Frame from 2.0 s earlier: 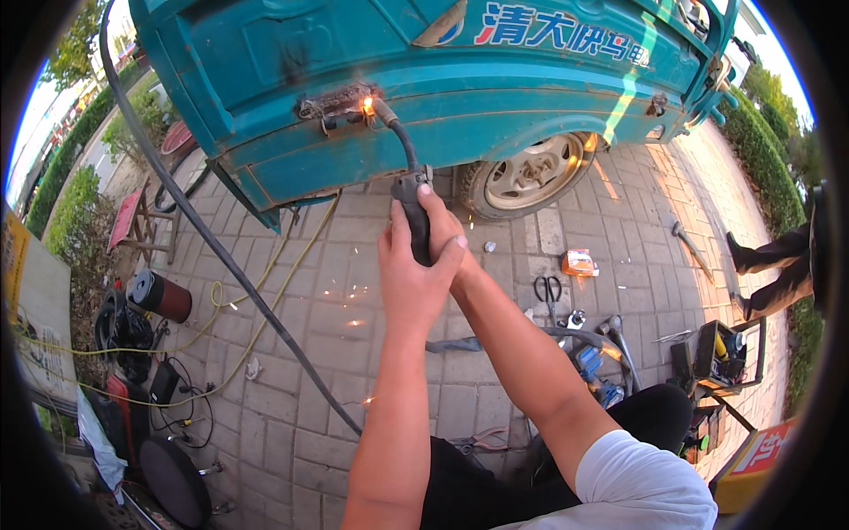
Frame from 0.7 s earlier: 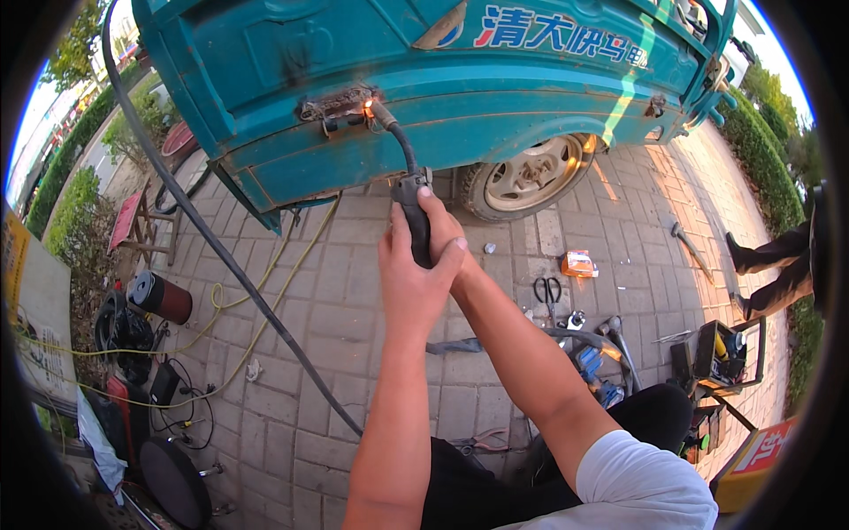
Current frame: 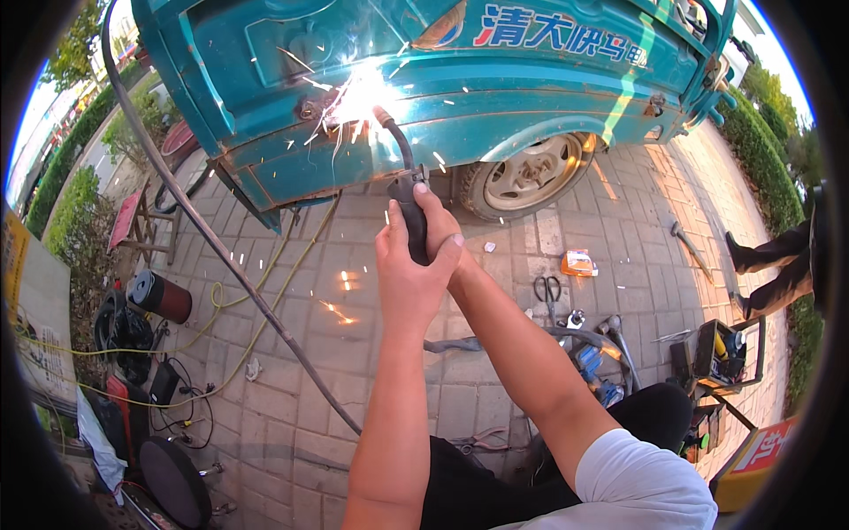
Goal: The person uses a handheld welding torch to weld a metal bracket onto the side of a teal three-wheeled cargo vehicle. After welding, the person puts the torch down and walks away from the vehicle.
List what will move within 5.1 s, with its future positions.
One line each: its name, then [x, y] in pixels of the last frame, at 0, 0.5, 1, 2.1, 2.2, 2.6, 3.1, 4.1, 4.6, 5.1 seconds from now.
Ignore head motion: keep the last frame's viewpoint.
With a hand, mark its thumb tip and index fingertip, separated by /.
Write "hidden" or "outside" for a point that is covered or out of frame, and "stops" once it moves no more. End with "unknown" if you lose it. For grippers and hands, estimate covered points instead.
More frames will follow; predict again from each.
left hand: [456, 239]/[393, 205] [464, 241]/[399, 203] [458, 240]/[394, 204] [460, 238]/[397, 200] [459, 238]/[396, 202] [460, 238]/[393, 203] [469, 245]/[407, 202] [475, 254]/[410, 210] stops

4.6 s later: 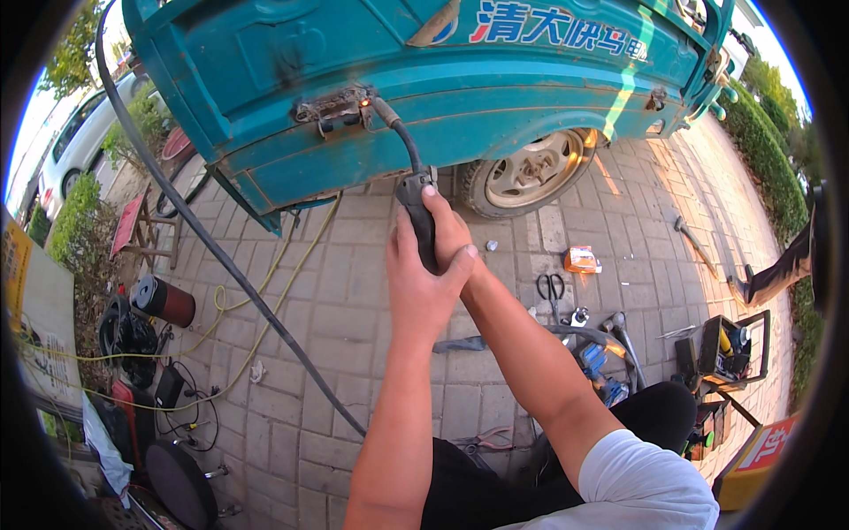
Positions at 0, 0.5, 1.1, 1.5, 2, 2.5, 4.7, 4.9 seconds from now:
black welding torch: [417, 200] [418, 203] [413, 198] [414, 198] [414, 199] [414, 197] [651, 244] [634, 252]
left hand: [469, 252]/[407, 205] [471, 255]/[407, 208] [466, 247]/[405, 204] [466, 248]/[399, 208] [466, 249]/[400, 208] [465, 245]/[397, 206] [522, 306]/[487, 251] [521, 305]/[491, 255]
right hand: [424, 187]/[400, 213] [429, 188]/[403, 218] [421, 186]/[398, 211] [420, 183]/[396, 216] [424, 183]/[398, 210] [421, 180]/[395, 213] [643, 222]/[634, 225] [631, 234]/[620, 240]

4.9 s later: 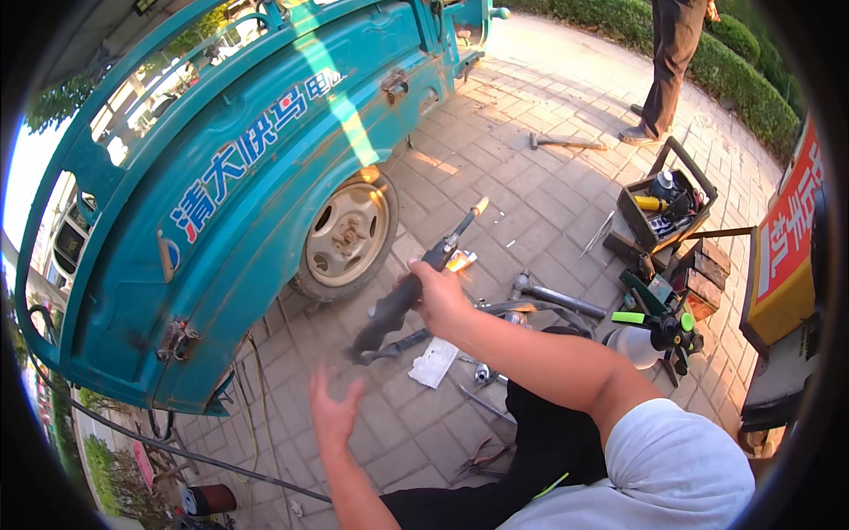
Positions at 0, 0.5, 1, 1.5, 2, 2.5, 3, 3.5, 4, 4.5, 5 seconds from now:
black welding torch: [427, 266] [381, 303] [359, 316] [357, 326] [363, 325] [417, 308] [403, 318] [404, 320] [514, 310] [507, 218] [579, 276]
left hand: [360, 381]/[321, 358] [315, 395]/[294, 380] [311, 384]/[291, 376] [324, 378]/[303, 367] [322, 405]/[297, 391] [377, 401]/[353, 382] [397, 454]/[370, 430] [406, 453]/[389, 425] outside unknown
right hand: [408, 258]/[407, 268] [362, 303]/[365, 310] [342, 317]/[351, 318] [340, 318]/[350, 327] [345, 329]/[349, 337] [410, 291]/[409, 300] [396, 308]/[394, 316] [396, 310]/[394, 317] [493, 306]/[495, 314] [481, 227]/[494, 232] [535, 275]/[546, 279]

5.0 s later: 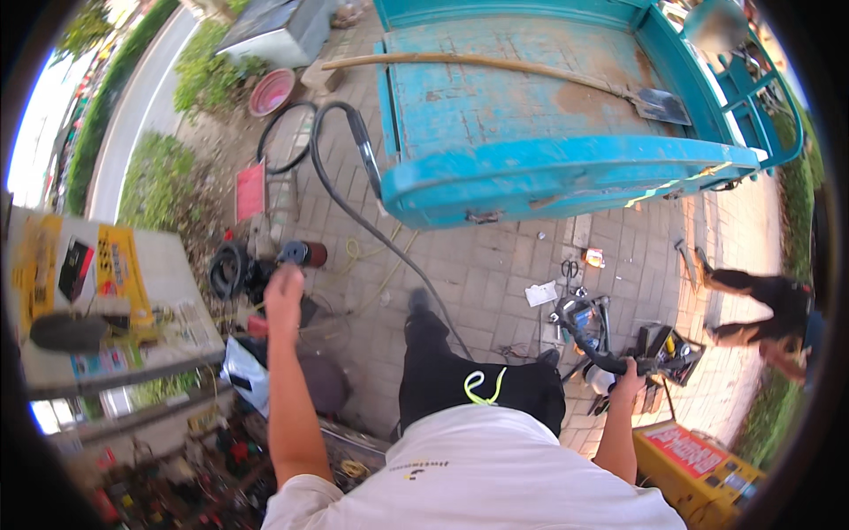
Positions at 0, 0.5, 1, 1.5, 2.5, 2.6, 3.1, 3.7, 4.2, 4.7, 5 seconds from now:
black welding torch: [634, 367] [597, 436] [550, 473] [551, 480] outside outside [590, 528] [592, 526] [557, 493] [565, 459] [555, 454]
metal ground clamp with black handles: [373, 179] [375, 152] [354, 174] [384, 345] [636, 495] [647, 500] outside outside [578, 495] [573, 464] [564, 456]
left hand: [303, 277]/[299, 270] [372, 117]/[374, 126] [340, 140]/[335, 140] [392, 341]/[375, 250] [569, 508]/[629, 527] [579, 516]/outside outside [545, 527]/outside [505, 481]/[515, 461] [525, 438]/[527, 428] [519, 450]/[520, 436]
right hand: [631, 359]/[631, 359] [598, 424]/[606, 426] [552, 460]/[558, 462] [545, 464]/[561, 458] outside [548, 527]/[533, 516] [570, 524]/[567, 501] [567, 516]/[571, 505] [555, 473]/[557, 463] [562, 453]/[563, 446] [554, 451]/[554, 444]

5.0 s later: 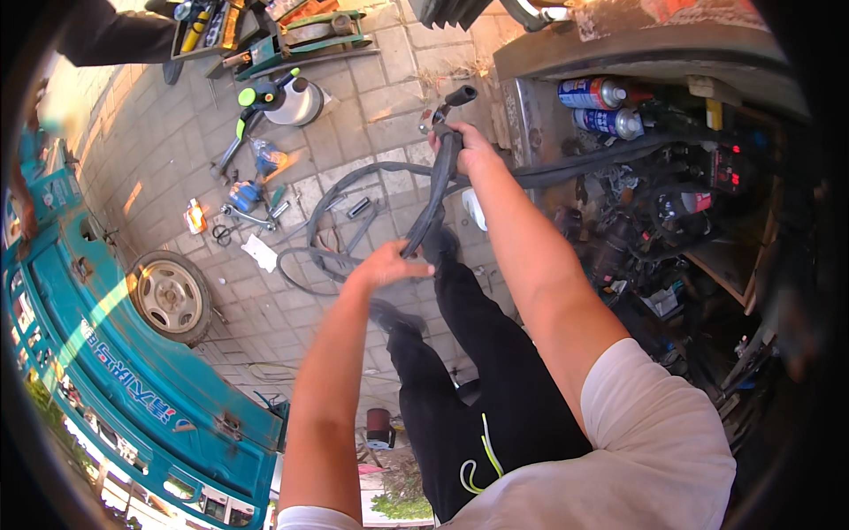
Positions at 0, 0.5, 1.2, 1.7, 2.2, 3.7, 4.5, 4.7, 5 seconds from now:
black welding torch: [446, 126] [457, 148] [482, 75] [479, 94] [479, 94] hidden hidden hidden hidden
metal ground clamp with black handles: [431, 126] [438, 109] [449, 84] [469, 97] stops
left hand: [431, 272]/[416, 256] [448, 203]/[439, 202] [405, 200]/[395, 207] [362, 150]/[344, 146] [432, 159]/[404, 151] [397, 361]/[390, 351] unknown
right hand: [447, 120]/[434, 127] [479, 151]/[461, 161] [461, 69]/[453, 85] [464, 156]/[461, 159] [437, 269]/[450, 242] [433, 176]/[443, 180] unknown

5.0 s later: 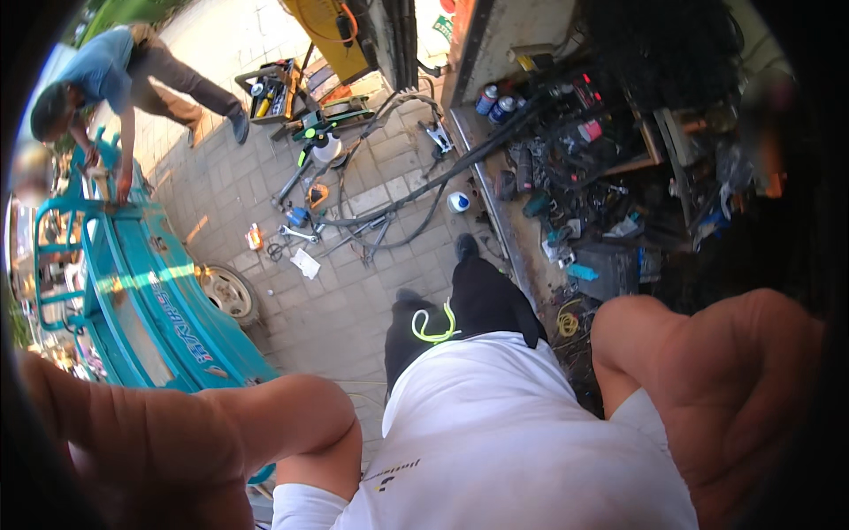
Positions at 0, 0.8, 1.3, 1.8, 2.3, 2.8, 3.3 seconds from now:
dark protective glasses: hidden [399, 336] [451, 295] [675, 246] hidden hidden hidden

